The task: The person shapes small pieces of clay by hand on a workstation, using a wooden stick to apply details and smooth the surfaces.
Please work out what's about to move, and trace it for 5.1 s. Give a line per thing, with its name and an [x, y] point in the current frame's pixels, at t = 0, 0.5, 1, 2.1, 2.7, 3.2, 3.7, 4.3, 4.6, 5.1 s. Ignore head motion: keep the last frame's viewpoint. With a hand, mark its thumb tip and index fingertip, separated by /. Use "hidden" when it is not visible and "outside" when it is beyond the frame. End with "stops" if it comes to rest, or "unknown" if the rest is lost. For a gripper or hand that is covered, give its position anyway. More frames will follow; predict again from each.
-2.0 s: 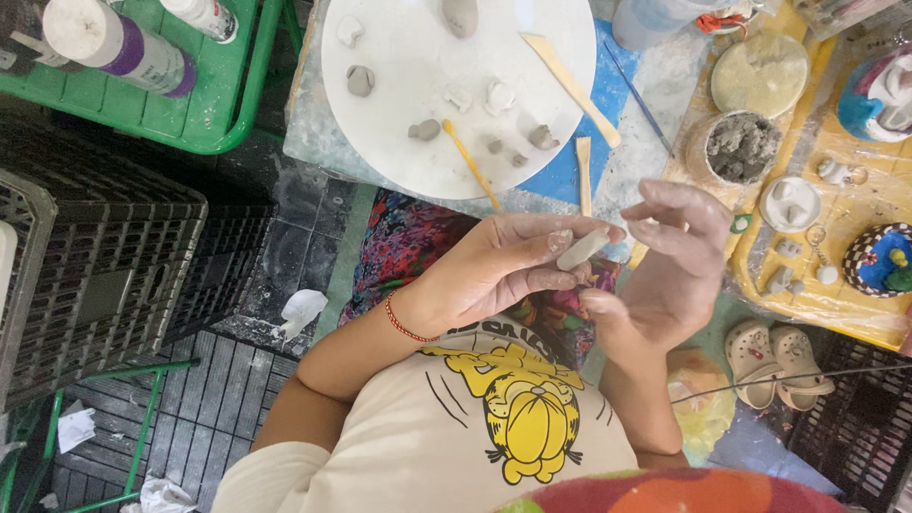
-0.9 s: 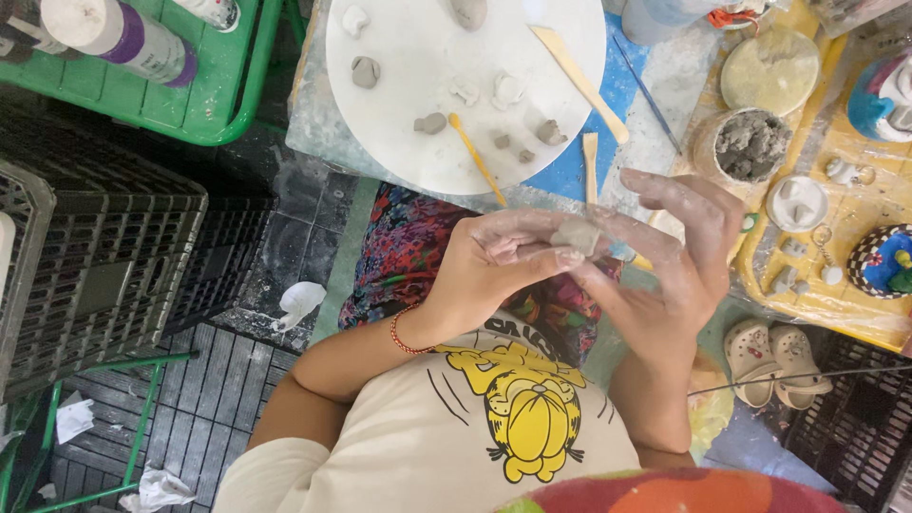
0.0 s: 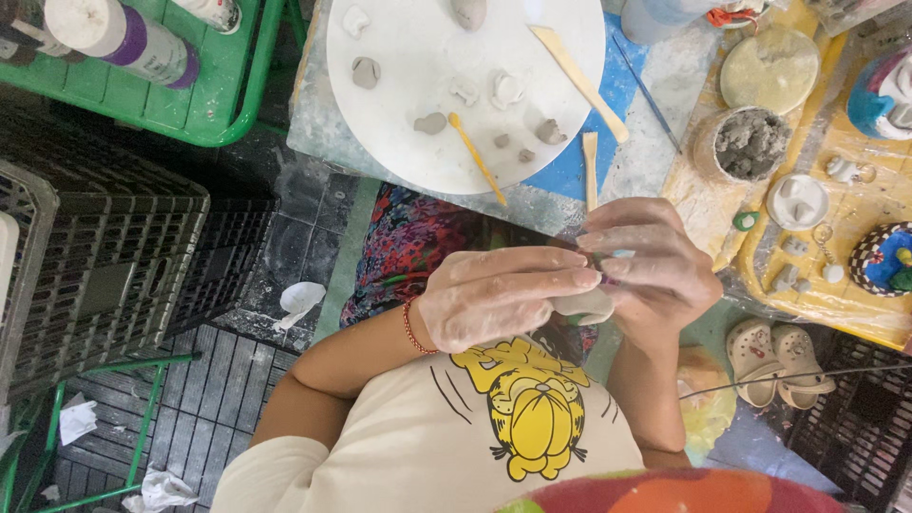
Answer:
flattened gray clay piece: [581, 304] [558, 248] [433, 195] [467, 177] stops
small gray clay lump: [502, 140] [502, 140] [502, 140] [502, 140] [496, 202] [524, 260] [504, 237] hidden hidden hidden
left hand: [562, 300]/[586, 276] [543, 266]/[544, 197] [439, 215]/[426, 176] [471, 199]/[456, 149] [482, 211]/[502, 197] [507, 257]/[525, 252] [456, 152]/[556, 136] [498, 140]/[569, 96] [517, 144]/[575, 92] [532, 153]/[575, 101]
right hand: [576, 285]/[611, 256] [544, 273]/[581, 218] [491, 217]/[508, 179] [511, 168]/[516, 145] [503, 201]/[513, 191] [528, 265]/[533, 255] [510, 251]/[518, 231] [739, 35]/[747, 17] outside outside

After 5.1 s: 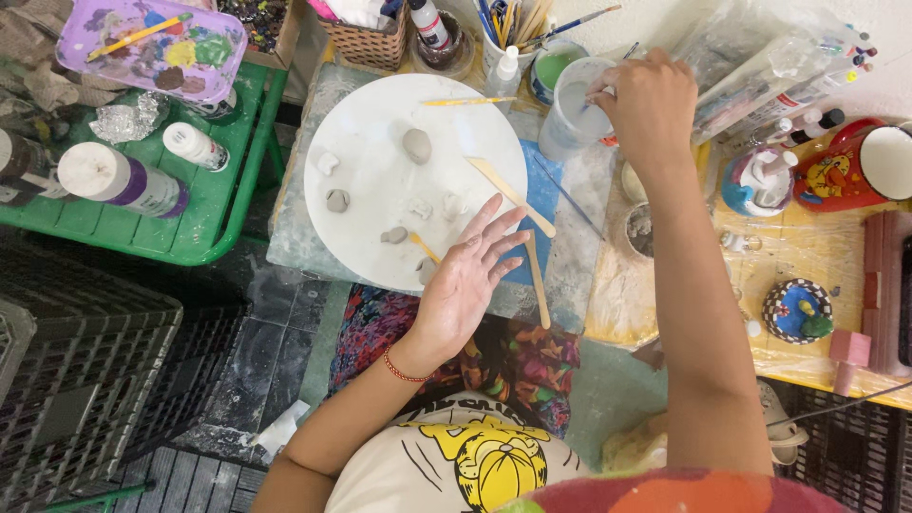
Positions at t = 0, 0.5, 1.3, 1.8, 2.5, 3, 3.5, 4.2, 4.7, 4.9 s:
small gray clay lump: hidden hidden [489, 317] [493, 321] [497, 323] [490, 324] [496, 329] stops
left hand: [473, 240]/[501, 199] [433, 217]/[497, 181] [461, 237]/[541, 213] [453, 247]/[539, 227] [432, 256]/[549, 248] [420, 240]/[543, 224] [438, 240]/[529, 215] [470, 248]/[554, 257] stops
right hand: [599, 101]/[601, 99] [512, 282]/[511, 260] [498, 319]/[531, 251] [506, 331]/[513, 280] [509, 326]/[516, 281] [501, 326]/[506, 288] [509, 337]/[503, 300] [502, 351]/[509, 307] [516, 336]/[507, 296] [514, 339]/[513, 297]

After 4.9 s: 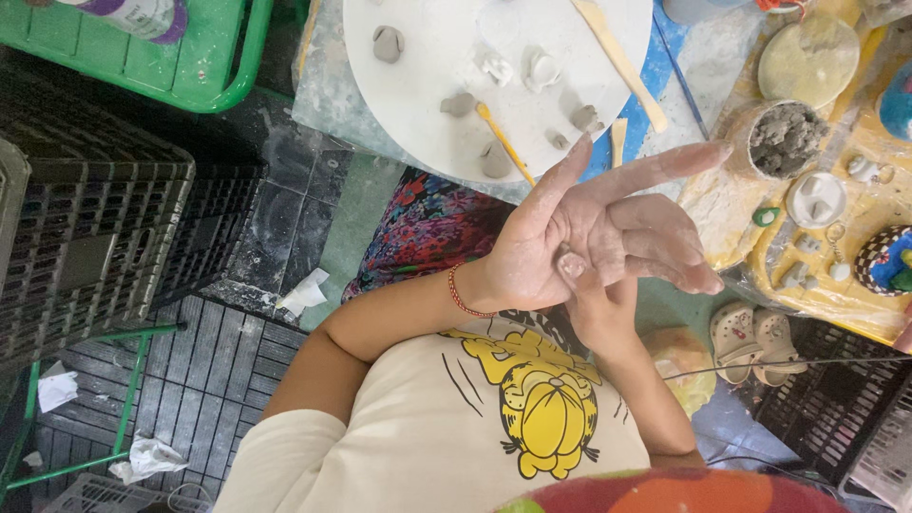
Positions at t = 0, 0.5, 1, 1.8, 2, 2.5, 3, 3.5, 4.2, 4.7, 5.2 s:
small gray clay lump: [564, 254] [569, 261] hidden hidden hidden [574, 251] [580, 256] [649, 251] [644, 265] [632, 269] [620, 273]
left hand: [577, 143]/[688, 172] [569, 140]/[700, 175] [572, 157]/[695, 167] [577, 159]/[690, 179] [572, 159]/[668, 162] [501, 141]/[676, 176] [561, 147]/[668, 189] [646, 242]/[678, 172] [631, 257]/[645, 220] [622, 264]/[654, 209] [597, 188]/[669, 205]
right hand: [572, 262]/[580, 212] [570, 269]/[566, 237] [590, 266]/[577, 222] [577, 269]/[571, 231] [571, 286]/[569, 230] [568, 257]/[584, 216] [581, 255]/[587, 217] [658, 244]/[713, 192] [622, 277]/[669, 253] [603, 275]/[644, 264] [607, 273]/[645, 262]

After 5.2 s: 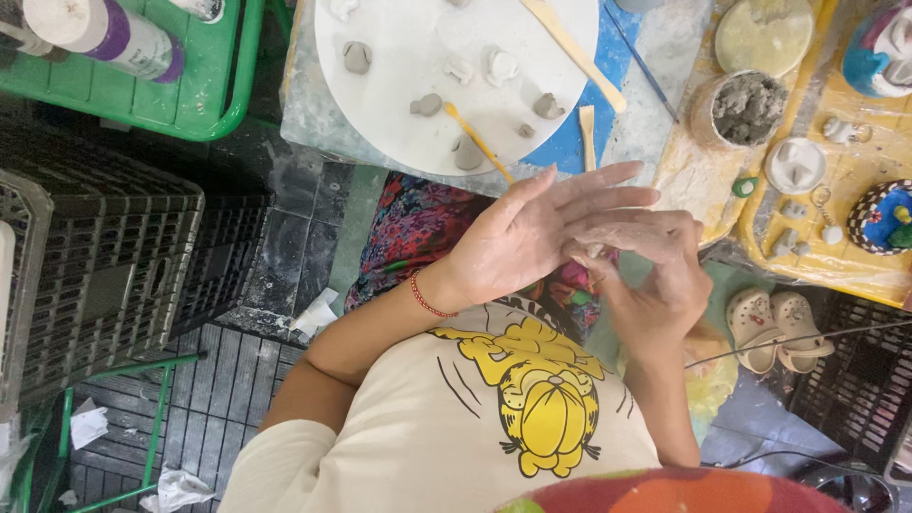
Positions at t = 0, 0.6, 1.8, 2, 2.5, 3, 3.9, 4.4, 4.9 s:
small gray clay lump: [591, 249] [577, 235] [493, 226] [513, 232] [510, 232] [507, 232] [567, 259] [575, 251] [558, 260]
left hand: [550, 166]/[629, 177] [524, 147]/[620, 154] [472, 122]/[585, 97] [462, 122]/[576, 96] [476, 122]/[585, 101] [477, 124]/[571, 108] [554, 261]/[572, 256] [559, 267]/[579, 238] [549, 279]/[575, 261]
right hand: [580, 252]/[612, 235] [577, 237]/[585, 224] [497, 307]/[513, 229] [518, 318]/[536, 232] [493, 306]/[507, 228] [519, 240]/[524, 225] [564, 266]/[576, 262] [578, 268]/[600, 222] [563, 276]/[571, 264]

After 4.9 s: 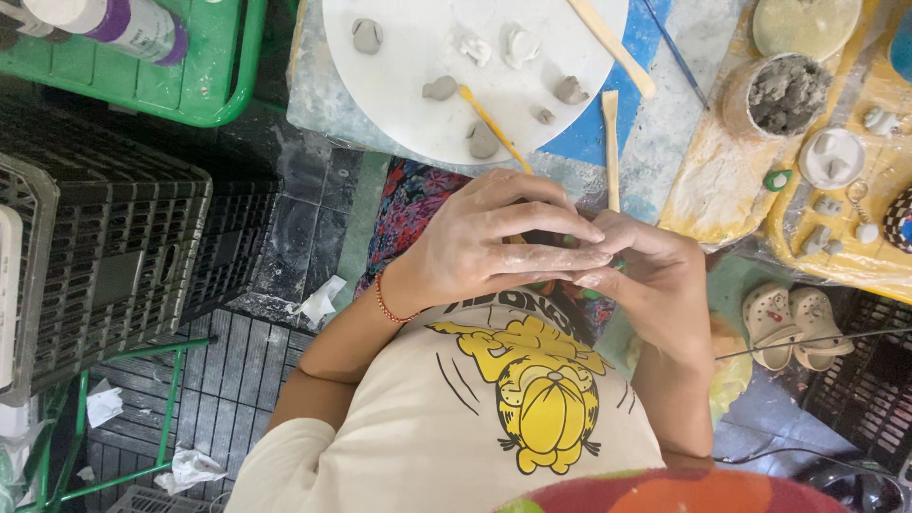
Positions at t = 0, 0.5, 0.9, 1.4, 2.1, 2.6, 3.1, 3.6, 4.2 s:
small gray clay lump: [572, 259] [556, 267] [559, 263] hidden hidden hidden hidden [545, 263] hidden
left hand: [561, 279]/[590, 263] [460, 205]/[604, 137] [482, 169]/[613, 133] [580, 284]/[599, 245] [547, 265]/[571, 238] [552, 274]/[573, 249] [549, 283]/[561, 246] [542, 278]/[554, 251] [543, 280]/[562, 247]
right hand: [576, 275]/[586, 263] [563, 279]/[571, 268] [578, 247]/[573, 251] [583, 252]/[572, 243] [563, 268]/[562, 246] [564, 256]/[571, 244] [563, 279]/[559, 261] [566, 280]/[556, 252] [558, 273]/[560, 257]

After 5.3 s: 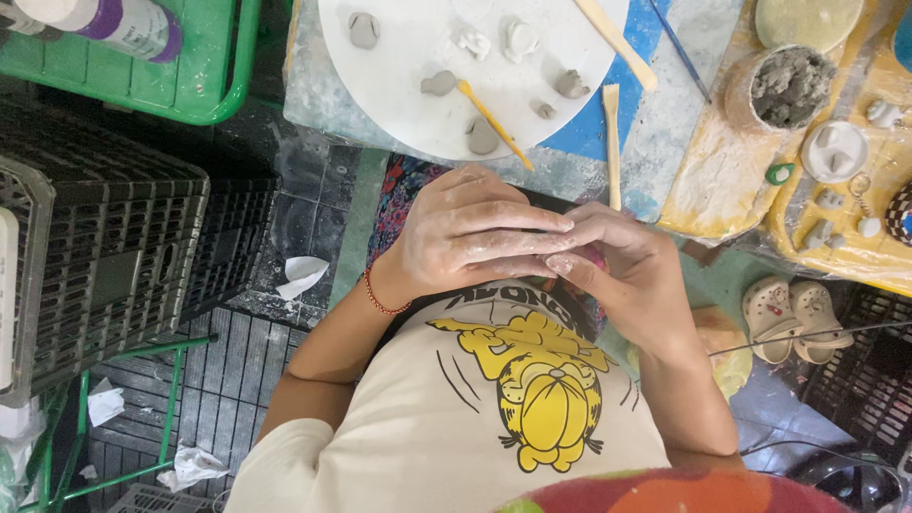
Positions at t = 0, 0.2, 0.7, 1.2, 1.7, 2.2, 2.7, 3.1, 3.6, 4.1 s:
small gray clay lump: hidden hidden hidden hidden [558, 262] [555, 260] [580, 259] [577, 261] [579, 264] [570, 253]
left hand: [547, 274]/[560, 244] [548, 273]/[566, 248] [544, 278]/[566, 255] [547, 275]/[560, 251] [555, 277]/[568, 241] [553, 278]/[562, 243] [553, 266]/[564, 249] [561, 273]/[568, 249] [570, 279]/[578, 245] [554, 262]/[571, 245]
right hand: [556, 264]/[555, 251] [557, 262]/[555, 250] [556, 288]/[552, 260] [555, 283]/[555, 249] [567, 254]/[565, 245] [563, 254]/[563, 250] [575, 253]/[597, 246] [580, 244]/[595, 252] [582, 253]/[599, 263] [593, 253]/[629, 247]

